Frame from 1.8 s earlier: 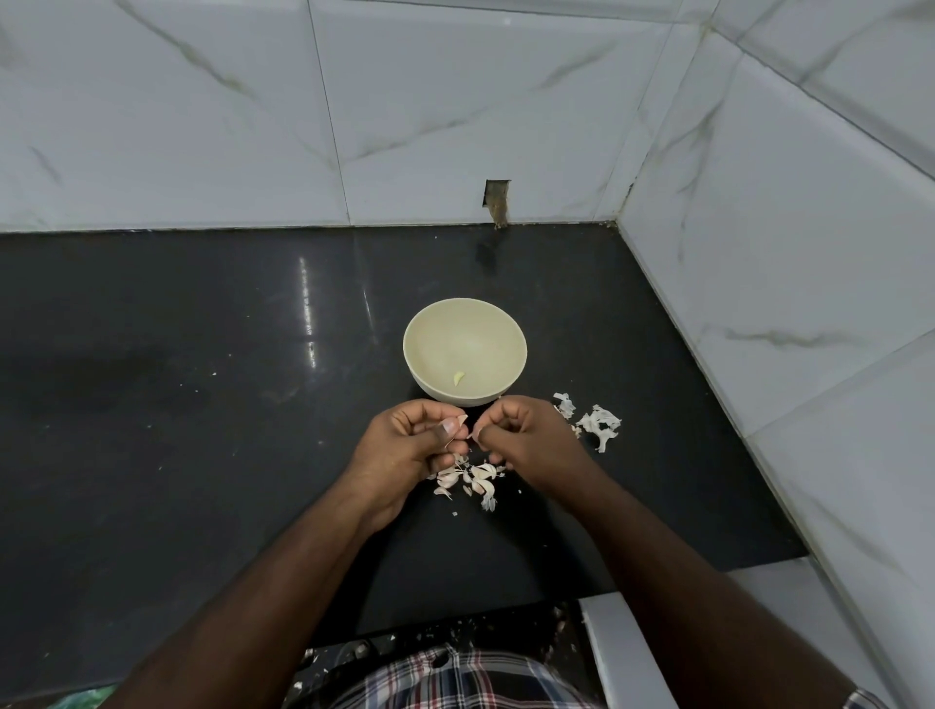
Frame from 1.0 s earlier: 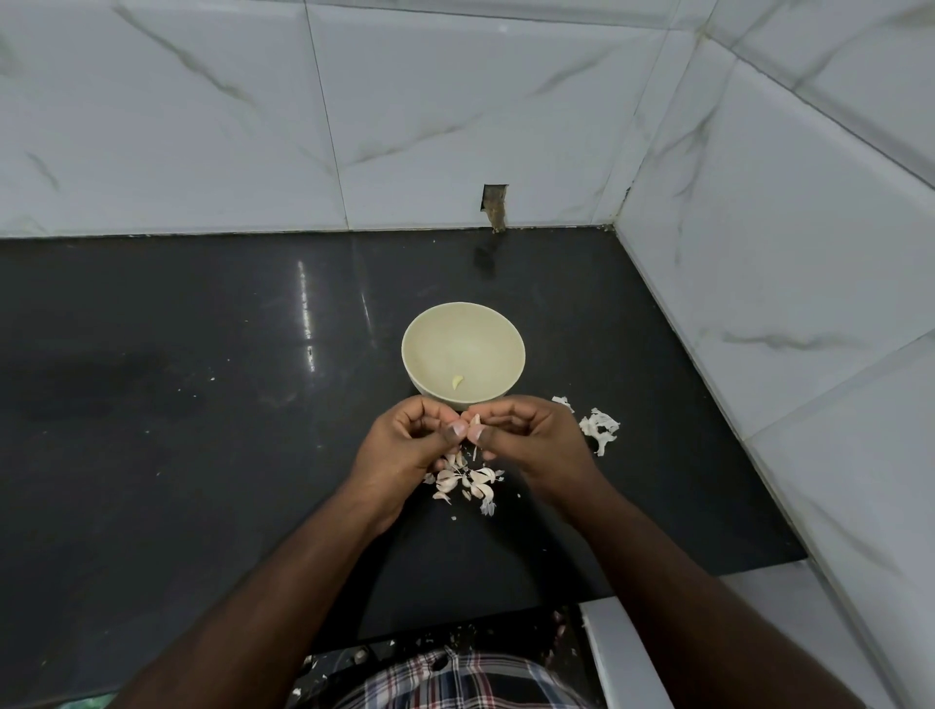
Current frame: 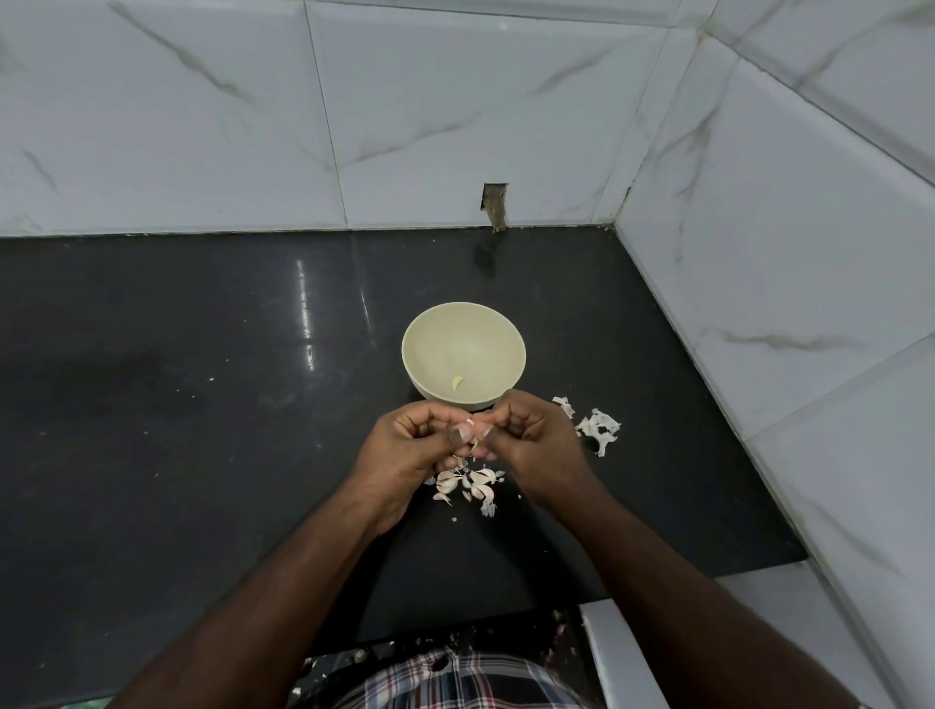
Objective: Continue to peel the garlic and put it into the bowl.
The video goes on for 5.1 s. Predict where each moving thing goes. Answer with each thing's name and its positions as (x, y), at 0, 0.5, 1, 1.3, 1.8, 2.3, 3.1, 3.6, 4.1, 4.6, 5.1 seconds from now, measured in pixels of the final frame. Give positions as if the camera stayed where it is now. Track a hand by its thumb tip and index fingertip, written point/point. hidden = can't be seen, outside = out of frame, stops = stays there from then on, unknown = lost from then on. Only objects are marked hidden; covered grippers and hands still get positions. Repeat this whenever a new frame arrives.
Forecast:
left hand: (474, 430)/(473, 425) (468, 429)/(473, 416) (469, 433)/(468, 424) (464, 433)/(466, 420) (463, 438)/(468, 425) (459, 443)/(466, 435) (459, 436)/(451, 419) (477, 451)/(469, 430) (460, 432)/(464, 426) (474, 440)/(472, 429) (479, 455)/(472, 442)
right hand: (473, 429)/(477, 432) (473, 431)/(471, 420) (482, 431)/(475, 430) (486, 439)/(472, 439) (482, 450)/(477, 450) (472, 448)/(486, 452) (479, 441)/(474, 446) (484, 438)/(476, 446) (533, 430)/(525, 429) (492, 431)/(484, 415) (482, 438)/(480, 441)

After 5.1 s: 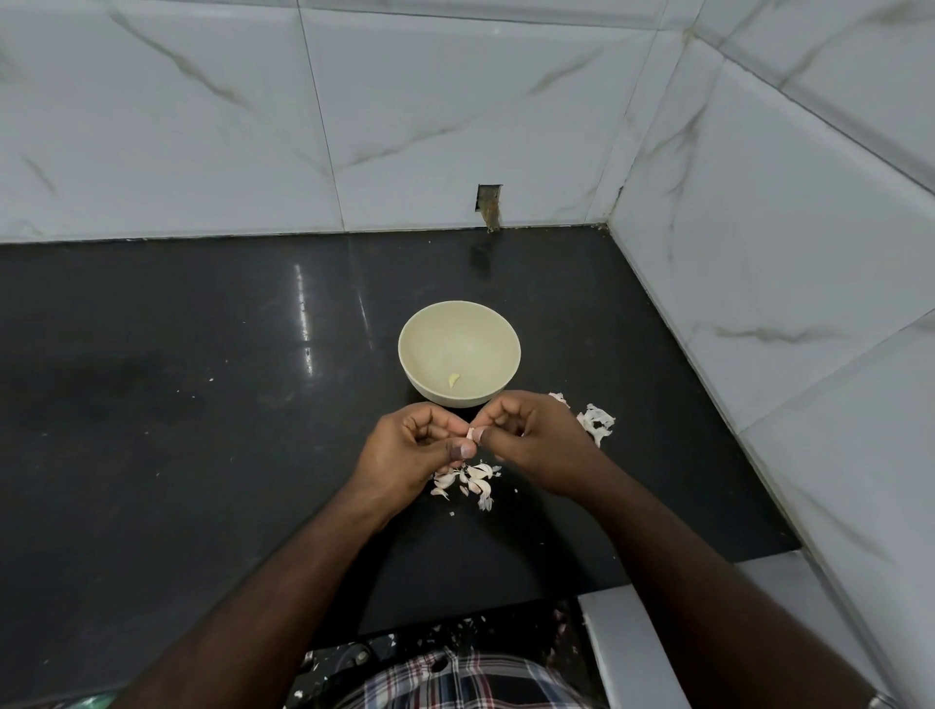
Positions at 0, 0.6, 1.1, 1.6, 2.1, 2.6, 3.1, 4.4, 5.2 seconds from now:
small pale garlic clove: (470, 437) (462, 430) (464, 435) (464, 434) (465, 439) (465, 445) (465, 445) (464, 419) (465, 420)
left hand: (475, 449)/(468, 436) (466, 440)/(461, 428) (466, 439)/(465, 433) (459, 435)/(465, 429) (459, 439)/(457, 423) (460, 445)/(460, 433) (461, 443)/(461, 428) (462, 421)/(463, 423) (460, 419)/(469, 424)
right hand: (478, 432)/(476, 435) (509, 432)/(501, 438) (526, 428)/(516, 424) (525, 421)/(519, 424) (476, 441)/(470, 444) (480, 451)/(480, 455) (498, 439)/(495, 444) (461, 428)/(454, 413) (462, 432)/(465, 425)

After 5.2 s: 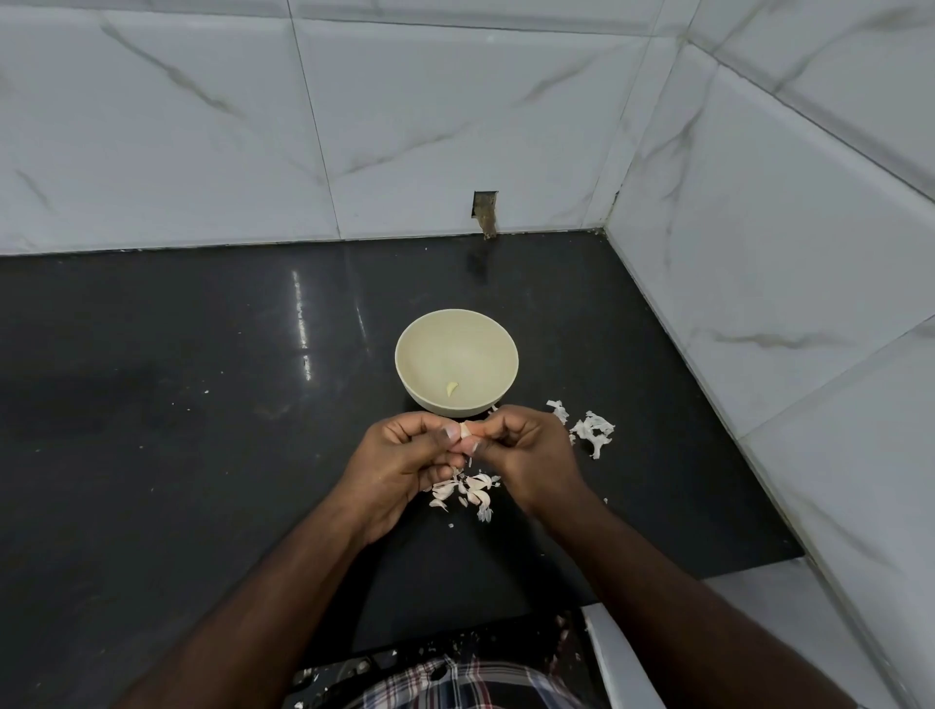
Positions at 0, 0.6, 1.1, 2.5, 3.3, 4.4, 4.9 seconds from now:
left hand: (458, 430)/(467, 435) (462, 439)/(463, 425) (468, 441)/(461, 424) stops
right hand: (460, 443)/(463, 437) (466, 430)/(461, 424) (463, 423)/(465, 418) (493, 440)/(488, 427) (465, 432)/(467, 439) (478, 442)/(474, 444) (480, 443)/(493, 448)

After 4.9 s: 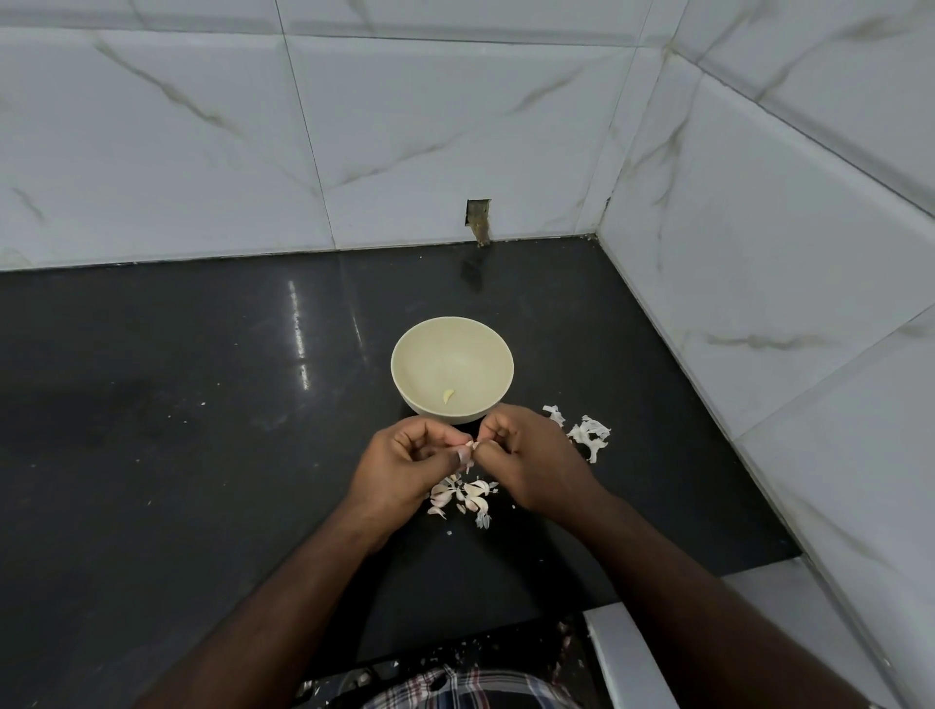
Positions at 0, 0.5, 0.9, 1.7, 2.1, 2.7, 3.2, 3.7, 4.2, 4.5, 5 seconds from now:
left hand: (467, 454)/(465, 446) (449, 437)/(451, 427) (449, 438)/(456, 428) (454, 435)/(458, 425) (451, 447)/(456, 441) (455, 445)/(461, 435) (462, 443)/(468, 427) (456, 441)/(466, 426) (458, 451)/(460, 430) stops
right hand: (477, 449)/(490, 454) (511, 437)/(514, 444) (544, 415)/(531, 414) (464, 450)/(460, 441) (466, 454)/(463, 459) (465, 449)/(465, 451) (473, 453)/(468, 452) (482, 446)/(479, 450) (538, 434)/(520, 427) (479, 433)/(474, 419) (469, 438)/(459, 433)

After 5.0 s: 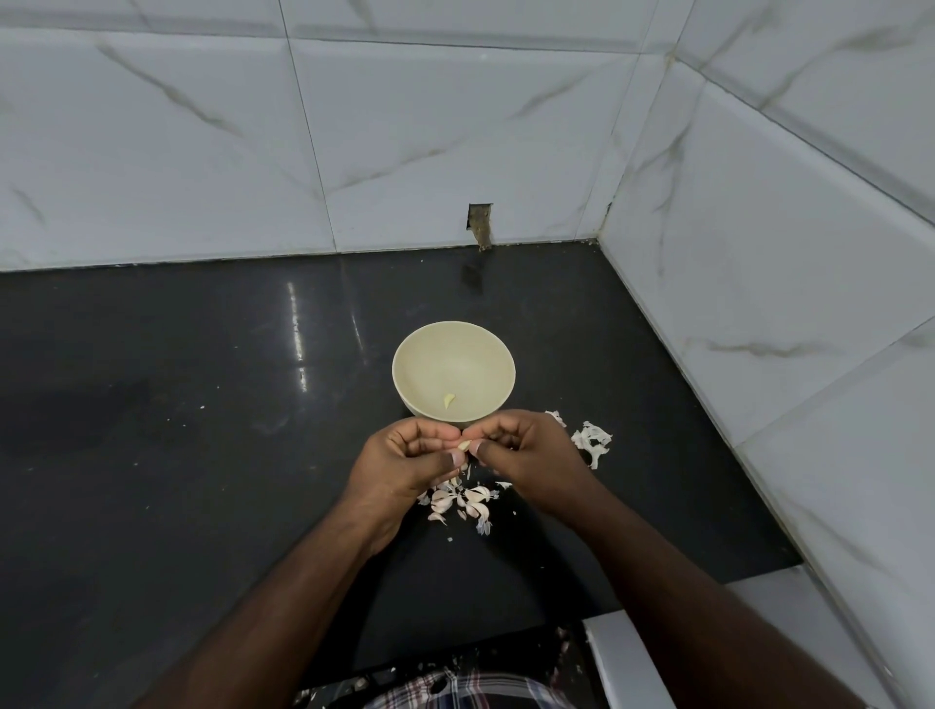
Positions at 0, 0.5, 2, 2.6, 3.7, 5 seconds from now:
right hand: (471, 445)/(461, 440) (474, 447)/(466, 436) (477, 450)/(471, 451) (485, 449)/(485, 453) (464, 456)/(458, 441) (473, 448)/(467, 441)

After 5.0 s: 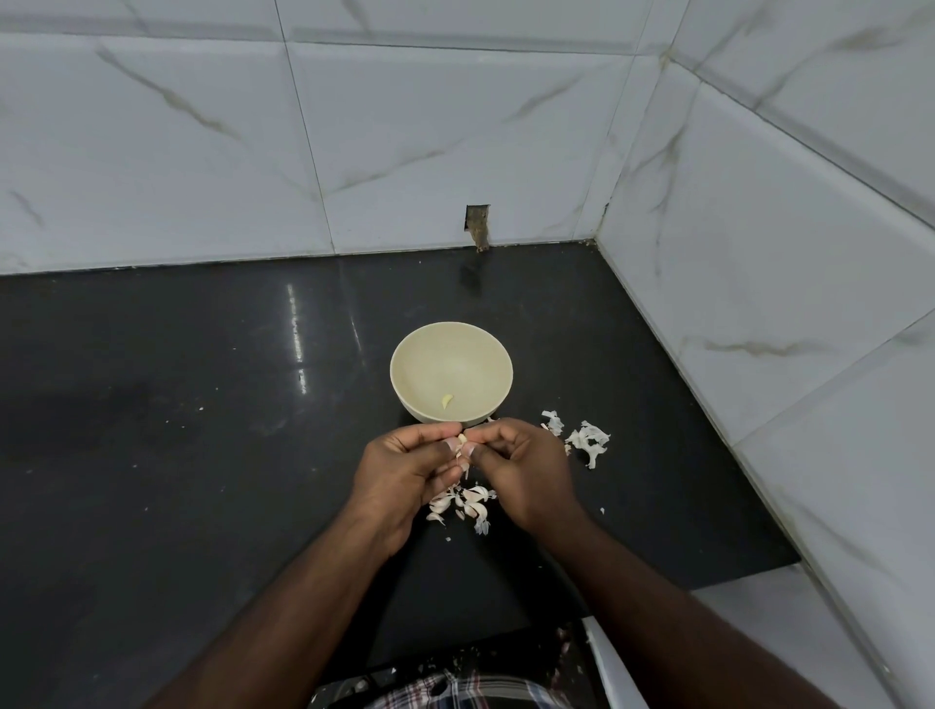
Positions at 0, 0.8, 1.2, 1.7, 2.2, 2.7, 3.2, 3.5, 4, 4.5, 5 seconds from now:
small pale garlic clove: (462, 440) (458, 440) (453, 443) (458, 444) (460, 441) (464, 445) (477, 391) (450, 403) stops
unpeeled garlic clove with thin stem: hidden hidden hidden hidden hidden hidden hidden hidden (432, 471) (442, 458) (450, 456)
left hand: (459, 448)/(460, 431) (452, 442)/(454, 431) (450, 454)/(455, 435) (454, 447)/(456, 439) (454, 446)/(457, 436) (460, 458)/(459, 440) (423, 442)/(432, 429) (412, 461)/(419, 444) (430, 477)/(432, 471) (449, 470)/(448, 454) (450, 467)/(450, 458)
right hand: (470, 448)/(464, 441) (489, 440)/(486, 430) (528, 424)/(515, 431) (522, 432)/(503, 421) (507, 429)/(495, 418) (468, 448)/(464, 438) (490, 393)/(482, 391) (487, 409)/(473, 402) (466, 485)/(459, 485) (459, 463)/(451, 462) (464, 462)/(459, 463)

